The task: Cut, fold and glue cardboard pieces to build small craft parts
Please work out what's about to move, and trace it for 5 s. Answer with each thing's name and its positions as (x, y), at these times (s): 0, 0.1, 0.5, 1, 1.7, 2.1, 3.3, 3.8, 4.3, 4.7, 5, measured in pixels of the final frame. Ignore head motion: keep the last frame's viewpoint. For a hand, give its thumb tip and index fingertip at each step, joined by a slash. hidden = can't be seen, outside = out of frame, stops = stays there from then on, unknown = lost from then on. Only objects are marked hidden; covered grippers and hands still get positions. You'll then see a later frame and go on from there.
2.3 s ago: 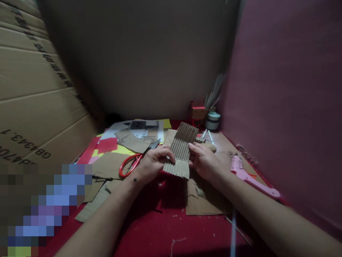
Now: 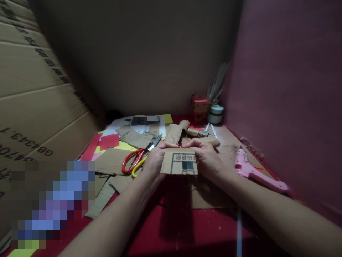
printed corrugated cardboard strip: (180, 161) (181, 164) (181, 167) (183, 167) (184, 172) (180, 167) (187, 175) (185, 170) (182, 160) (182, 145) (180, 146)
right hand: (187, 153)/(187, 149) (187, 153)/(187, 149) (191, 150)/(189, 149) (192, 154)/(187, 152) (182, 150)/(189, 156) (184, 145)/(187, 154) (180, 152)/(187, 155) (184, 148)/(187, 153) (182, 157)/(175, 151) (184, 150)/(179, 142) (183, 148)/(177, 142)

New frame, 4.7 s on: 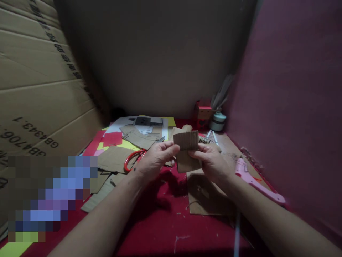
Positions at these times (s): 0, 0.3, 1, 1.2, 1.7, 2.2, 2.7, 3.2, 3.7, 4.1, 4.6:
printed corrugated cardboard strip: (186, 148) (184, 150) (184, 148) (184, 148) (187, 151) (190, 159) (190, 159) (192, 165) (188, 157) stops
left hand: (180, 146)/(186, 147) (184, 153)/(185, 152) (183, 153)/(185, 145) (182, 152)/(185, 145) (184, 152)/(188, 145) (180, 156)/(188, 150) (183, 145)/(187, 151) (186, 156)/(185, 154) (185, 152)/(183, 149) (187, 153)/(186, 150) (187, 152)/(187, 156)
right hand: (188, 154)/(183, 146) (187, 152)/(182, 146) (189, 153)/(185, 148) (189, 153)/(185, 149) (191, 152)/(187, 144) (191, 157)/(193, 150) (193, 155)/(195, 152) (192, 160)/(191, 158) (187, 149)/(184, 150) (188, 151)/(185, 153) (189, 154)/(186, 157)

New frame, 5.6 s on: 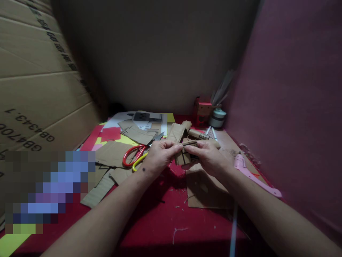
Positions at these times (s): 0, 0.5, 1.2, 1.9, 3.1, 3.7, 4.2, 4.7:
printed corrugated cardboard strip: (186, 153) (185, 152) (186, 151) (185, 152) (183, 153) (179, 149) (185, 155) (187, 161)
left hand: (184, 146)/(180, 154) (184, 154)/(174, 157) (186, 154)/(185, 156) (187, 154)/(183, 158) (188, 156)/(184, 159) (185, 152)/(184, 152) (189, 158)/(187, 157) (187, 150)/(184, 158)
right hand: (185, 147)/(179, 146) (184, 149)/(183, 155) (192, 138)/(180, 141) (188, 146)/(181, 145) (188, 144)/(187, 152) (185, 155)/(183, 156) (187, 147)/(195, 155) (185, 151)/(190, 160)

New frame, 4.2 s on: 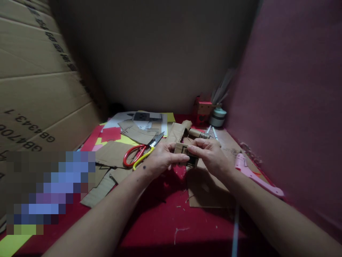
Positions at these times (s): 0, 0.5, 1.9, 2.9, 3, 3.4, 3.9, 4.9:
printed corrugated cardboard strip: (185, 155) (187, 160) (193, 158) (184, 145) (187, 154) (190, 156) (190, 156) (188, 151)
left hand: (189, 158)/(187, 157) (188, 150)/(184, 157) (196, 169)/(193, 177) (187, 157)/(187, 161) (190, 164)/(191, 165) (194, 167)/(190, 173) (197, 166)/(191, 172) (197, 163)/(193, 168)
right hand: (187, 146)/(196, 154) (186, 151)/(191, 159) (192, 140)/(194, 149) (186, 146)/(186, 152) (189, 143)/(191, 148) (190, 143)/(197, 150) (191, 141)/(196, 150) (194, 138)/(194, 145)

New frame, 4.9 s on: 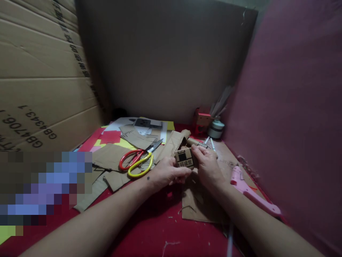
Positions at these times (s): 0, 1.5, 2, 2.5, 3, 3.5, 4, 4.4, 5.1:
printed corrugated cardboard strip: (184, 158) (177, 156) (180, 154) (180, 154) (181, 157) (180, 157) (182, 157) (178, 150) (179, 147)
left hand: (193, 172)/(189, 177) (172, 148)/(175, 146) (172, 163)/(181, 145) (173, 154)/(178, 143) (173, 152)/(181, 148) (185, 162)/(187, 147) (181, 154)/(184, 149) (174, 146)/(179, 149) (169, 138)/(182, 149)
right hand: (192, 146)/(191, 154) (187, 156)/(185, 138) (191, 162)/(187, 137) (191, 162)/(188, 136) (192, 147)/(185, 140) (190, 146)/(183, 148) (195, 141)/(181, 146) (181, 164)/(182, 139) (188, 151)/(181, 144)

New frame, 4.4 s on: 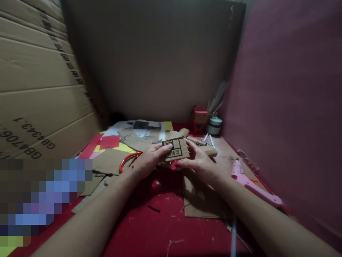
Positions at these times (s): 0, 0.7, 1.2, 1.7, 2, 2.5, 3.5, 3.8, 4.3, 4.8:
printed corrugated cardboard strip: (176, 149) (177, 146) (175, 158) (177, 160) (179, 160) (176, 160) (190, 168) (185, 164) (190, 164) (189, 166)
left hand: (172, 145)/(178, 148) (166, 138)/(181, 148) (173, 147)/(179, 150) (174, 153)/(175, 151) (179, 156)/(177, 161) unknown
right hand: (180, 163)/(180, 139) (186, 149)/(179, 143) (183, 152)/(186, 151) (186, 156)/(188, 150) (188, 153)/(190, 149) (187, 156)/(187, 148) (190, 158)/(192, 163) (187, 158)/(174, 158) (189, 156)/(180, 153) (195, 146)/(183, 147)

